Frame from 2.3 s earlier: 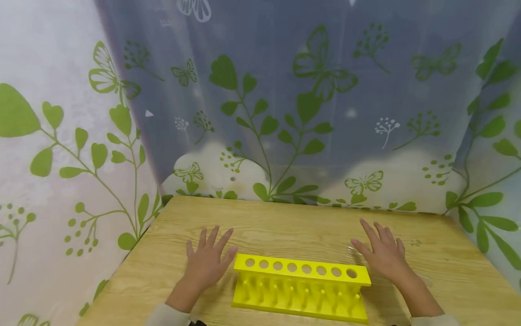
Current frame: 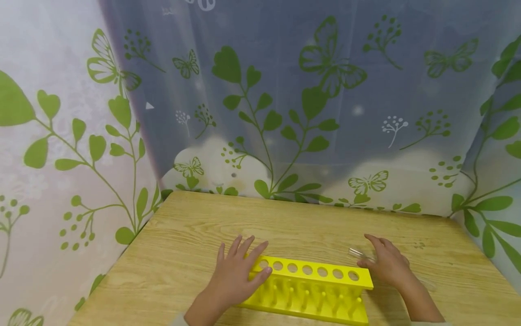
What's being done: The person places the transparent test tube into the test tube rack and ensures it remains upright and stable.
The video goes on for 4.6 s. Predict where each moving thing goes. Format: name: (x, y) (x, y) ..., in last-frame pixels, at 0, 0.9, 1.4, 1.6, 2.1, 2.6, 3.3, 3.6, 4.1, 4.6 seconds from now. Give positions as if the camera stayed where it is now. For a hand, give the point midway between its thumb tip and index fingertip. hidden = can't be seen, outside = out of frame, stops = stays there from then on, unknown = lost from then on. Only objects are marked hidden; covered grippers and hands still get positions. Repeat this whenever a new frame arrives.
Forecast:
transparent test tube: (392, 268) (392, 268) (392, 268) (392, 268) (392, 267) (392, 267) (392, 267) (391, 262) (390, 246) (387, 240)
left hand: (270, 250) (277, 258) stops
right hand: (355, 243) (359, 248) (363, 252) (362, 253) (364, 254) (367, 255) (368, 253) (370, 247) (370, 233) (372, 224)

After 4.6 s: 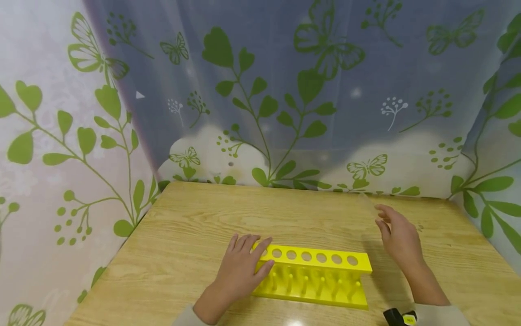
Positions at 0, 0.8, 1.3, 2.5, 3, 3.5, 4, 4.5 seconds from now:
transparent test tube: (385, 226) (385, 219) (379, 218) (369, 220) (367, 220) (368, 221) stops
right hand: (371, 211) (373, 204) (369, 203) (359, 209) (359, 210) (361, 210) stops

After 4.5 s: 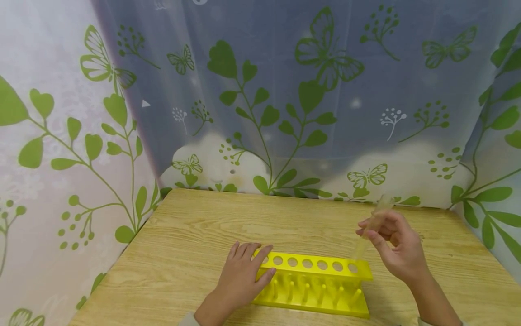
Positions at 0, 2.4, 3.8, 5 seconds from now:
transparent test tube: (370, 231) (365, 238) (364, 239) (360, 243)
right hand: (363, 220) (360, 226) (361, 227) (355, 230)

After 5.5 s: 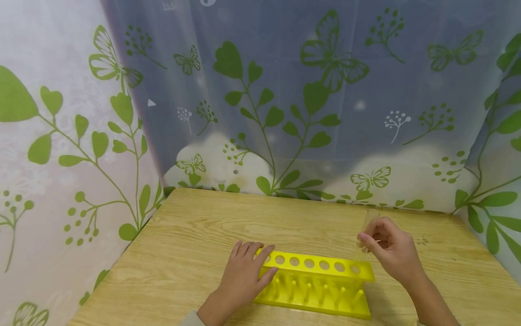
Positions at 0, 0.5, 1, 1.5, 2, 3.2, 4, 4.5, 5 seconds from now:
transparent test tube: (363, 244) (362, 245) (361, 248) (360, 250) (359, 251) (358, 255) (357, 258) stops
right hand: (358, 232) (357, 232) (356, 234) (356, 235) (355, 235) (352, 237) (353, 237) (353, 240) (352, 242)

